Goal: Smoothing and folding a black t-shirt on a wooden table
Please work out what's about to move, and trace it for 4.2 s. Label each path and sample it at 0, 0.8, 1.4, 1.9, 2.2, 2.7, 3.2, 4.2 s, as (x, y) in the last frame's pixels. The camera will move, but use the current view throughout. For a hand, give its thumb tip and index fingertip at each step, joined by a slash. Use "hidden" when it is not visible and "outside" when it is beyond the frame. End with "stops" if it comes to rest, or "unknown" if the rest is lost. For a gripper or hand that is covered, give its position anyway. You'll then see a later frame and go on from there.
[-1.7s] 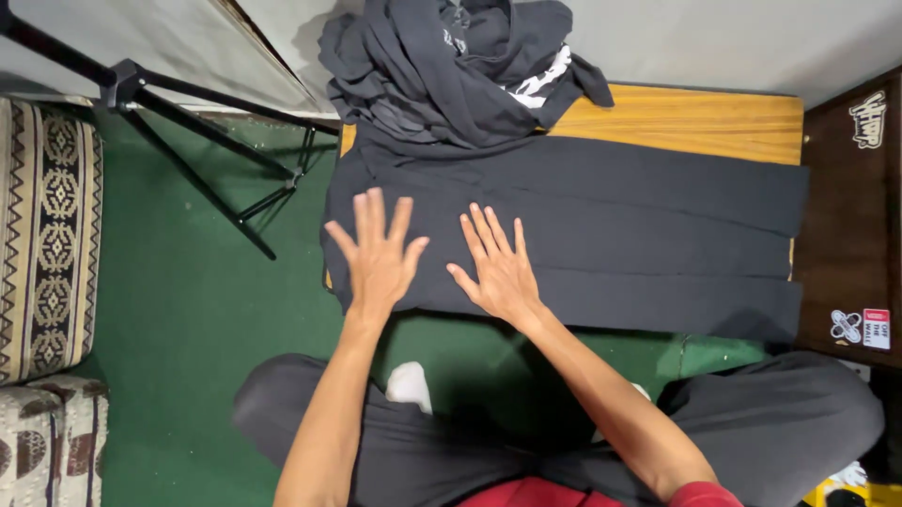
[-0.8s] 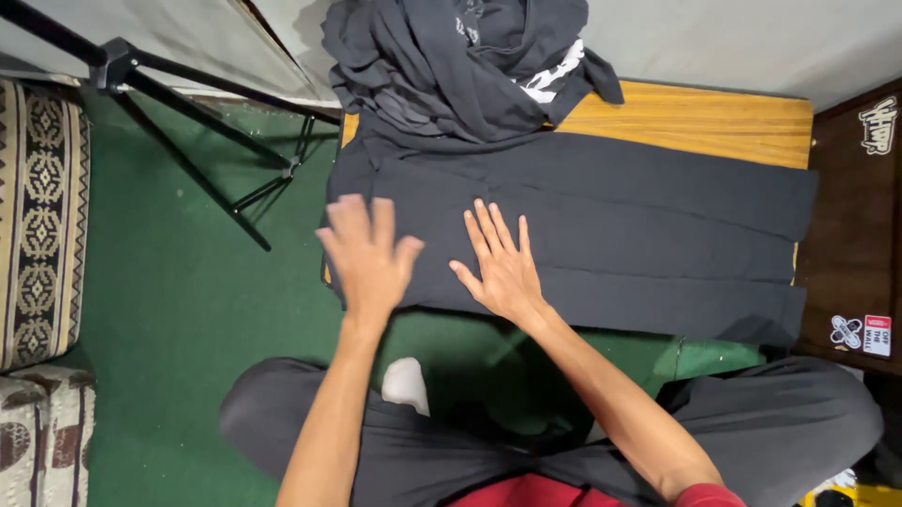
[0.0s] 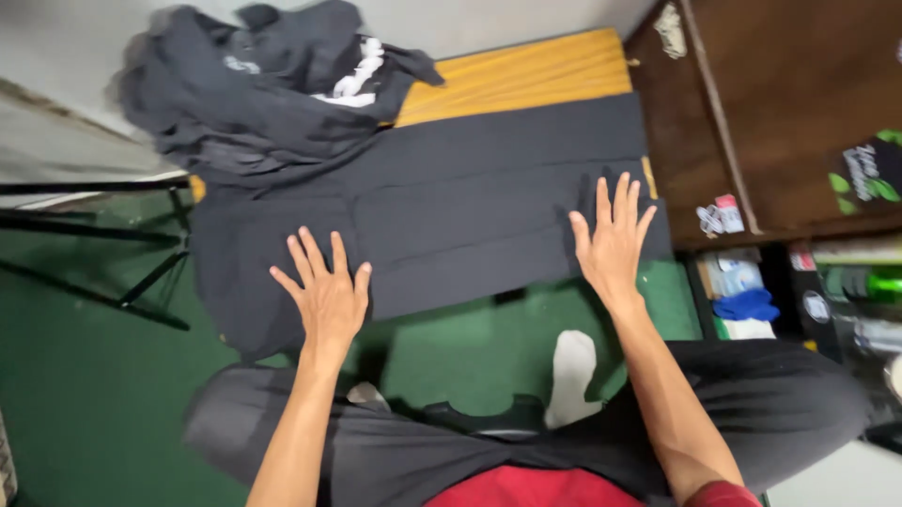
plain black t-shirt: (420, 223) (435, 211) (439, 206) (436, 208) (435, 210) (438, 207) (432, 207) (433, 199)
left hand: (367, 268)/(334, 239) (526, 233)/(511, 188) (525, 232)/(512, 188) (524, 230)/(511, 188) (524, 232)/(510, 190) (523, 232)/(510, 190) (527, 199)/(513, 159) (504, 176)/(486, 139)
right hand: (573, 216)/(600, 184) (634, 189)/(655, 161) (620, 167)/(663, 144) (645, 204)/(671, 186) (656, 202)/(670, 186) (641, 169)/(644, 147) (621, 156)/(654, 150) (628, 133)/(642, 128)

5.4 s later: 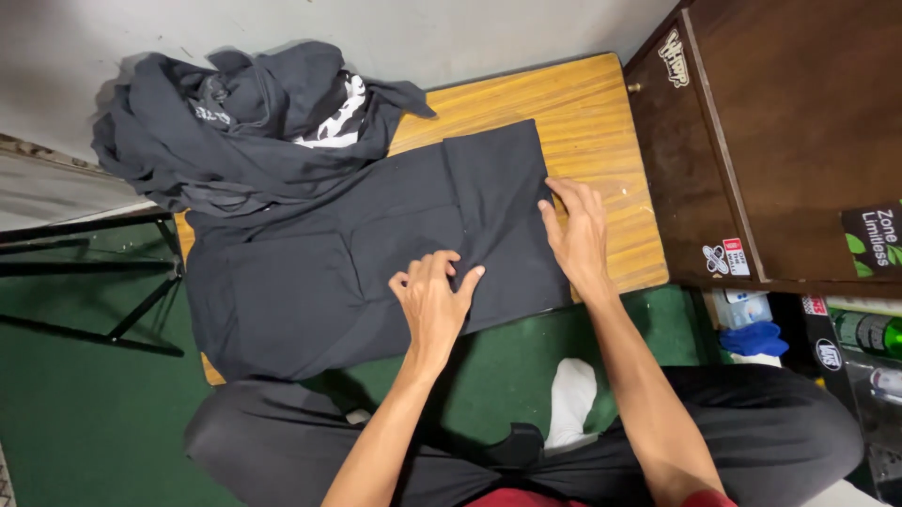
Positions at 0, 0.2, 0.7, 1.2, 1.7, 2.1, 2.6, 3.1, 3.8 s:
left hand: (479, 275)/(458, 265) (455, 242)/(453, 232) (439, 196)/(440, 175) (433, 186)/(433, 161) (462, 231)/(464, 225) (434, 231)/(439, 234) (478, 336)/(470, 324) (489, 309)/(484, 310) (501, 302)/(496, 264)
right hand: (542, 203)/(544, 181) (511, 242)/(518, 203) (519, 197)/(511, 175) (487, 180)/(490, 133) (491, 245)/(491, 192) (491, 246)/(492, 195) (553, 280)/(552, 267) (545, 306)/(542, 294) (538, 293)/(556, 248)

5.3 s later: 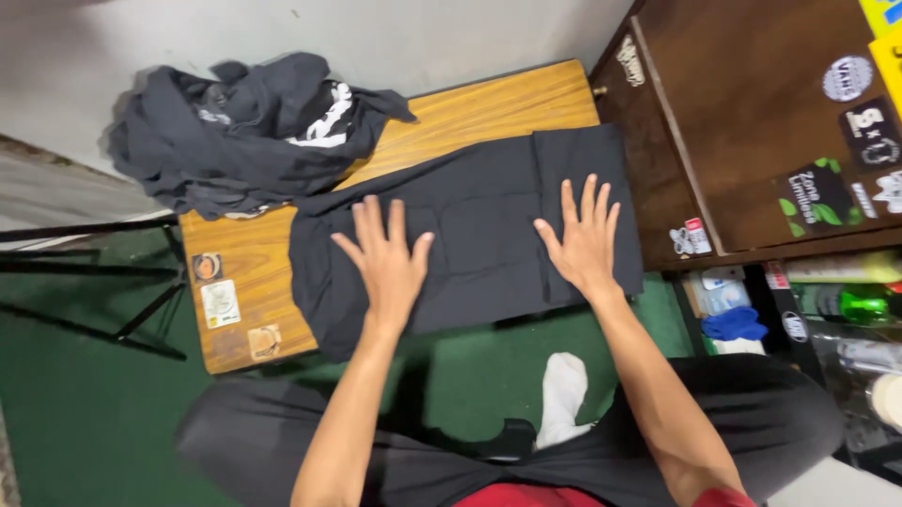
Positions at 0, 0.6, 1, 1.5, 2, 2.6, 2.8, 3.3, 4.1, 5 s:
left hand: (429, 238)/(400, 205) (421, 226)/(375, 168) (408, 220)/(381, 186) (407, 231)/(383, 187) (412, 234)/(385, 191) (331, 191)/(318, 171) (322, 181)/(315, 170) (343, 167)/(322, 130) (383, 228)/(346, 181) (301, 229)/(277, 207)
right hand: (540, 224)/(564, 185) (544, 212)/(567, 170) (483, 193)/(478, 168) (430, 196)/(436, 153) (423, 209)/(428, 162) (375, 217)/(381, 166) (376, 217)/(380, 167) (377, 206)/(380, 156) (395, 229)/(407, 176) (417, 237)/(422, 201)

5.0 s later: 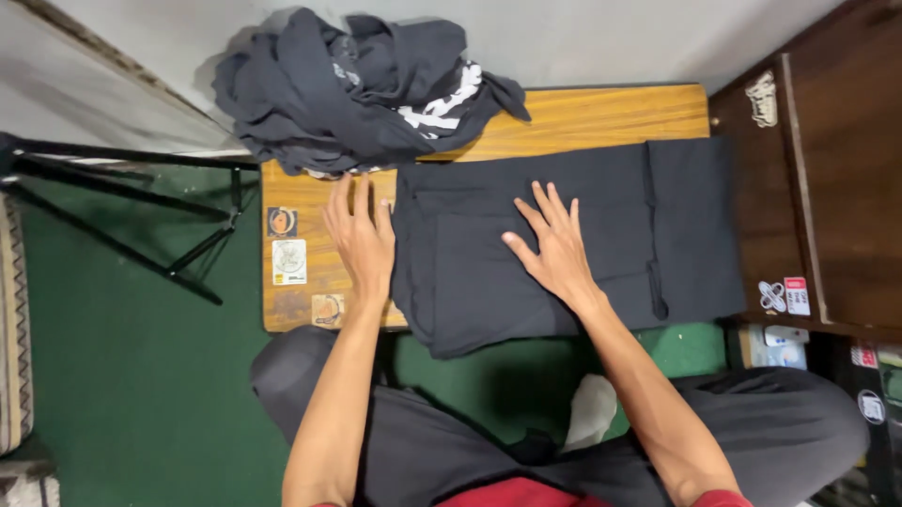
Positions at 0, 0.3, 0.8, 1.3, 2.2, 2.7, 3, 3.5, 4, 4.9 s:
left hand: (384, 204)/(368, 178) (409, 227)/(398, 196) (386, 257)/(370, 247) (370, 255)/(365, 235) (390, 277)/(364, 277) (362, 327)/(356, 327) (415, 347)/(404, 340) (414, 355)/(406, 344) (422, 355)/(417, 352) (396, 253)/(396, 233)
right hand: (505, 238)/(516, 202) (477, 244)/(487, 199) (481, 259)/(489, 210) (494, 264)/(495, 226) (488, 276)/(512, 222) (492, 274)/(513, 226) (498, 294)/(512, 253) (496, 296)/(507, 257) (497, 295)/(508, 257) (432, 254)/(428, 231)

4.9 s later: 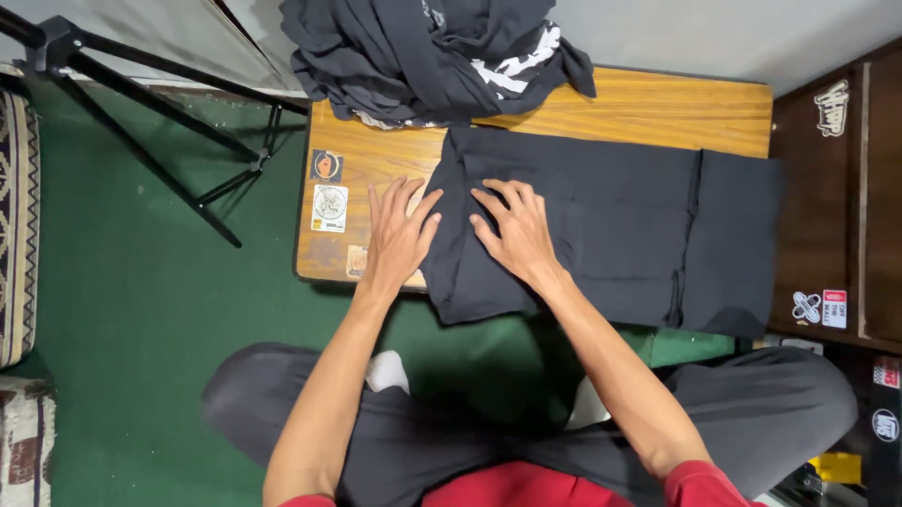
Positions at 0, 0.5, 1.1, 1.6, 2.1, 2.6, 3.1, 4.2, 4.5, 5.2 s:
left hand: (438, 214)/(441, 192) (435, 213)/(436, 194) (464, 234)/(454, 234) (475, 297)/(471, 263) (478, 294)/(474, 265) (483, 290)/(479, 258) (467, 277)/(462, 261) (451, 270)/(456, 259) (439, 262)/(432, 243) (458, 167)/(468, 142)
right hand: (475, 219)/(474, 196) (505, 228)/(505, 220) (537, 249)/(542, 242) (536, 319)/(528, 267) (551, 294)/(553, 280) (585, 216)/(588, 214) (589, 312)/(596, 286) (523, 287)/(528, 279) (480, 277)/(484, 264) (595, 175)/(583, 171)

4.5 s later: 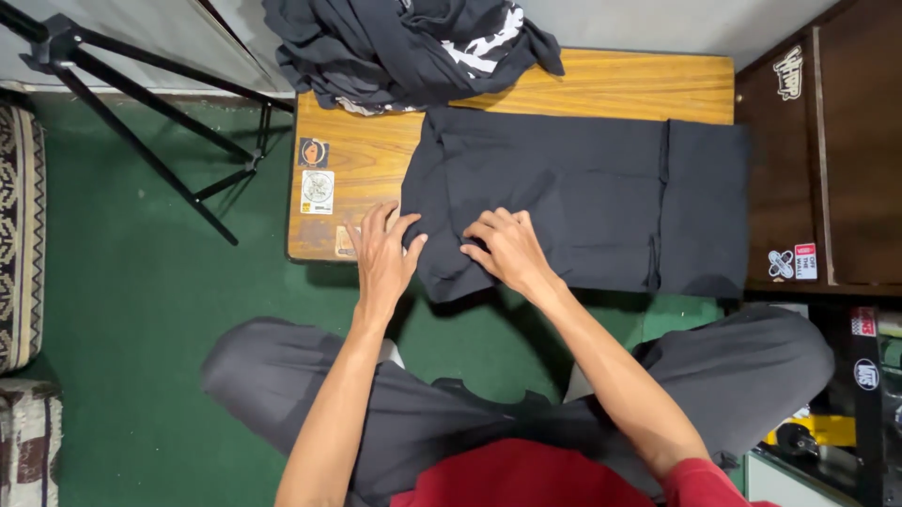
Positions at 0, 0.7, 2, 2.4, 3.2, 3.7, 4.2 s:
plain black t-shirt: (575, 204) (572, 198) (579, 185) (575, 194) stops
left hand: (424, 239)/(417, 220) (438, 149)/(446, 123) (466, 128)/(457, 131) (506, 223)/(502, 209) (515, 193)/(523, 162) (522, 166)/(518, 138) (494, 170)/(476, 118)
right hand: (464, 250)/(467, 238) (567, 147)/(556, 144) (583, 132)/(602, 149) (555, 207)/(568, 200) (550, 191)/(564, 198) (586, 164)/(581, 144) (553, 166)/(575, 123)

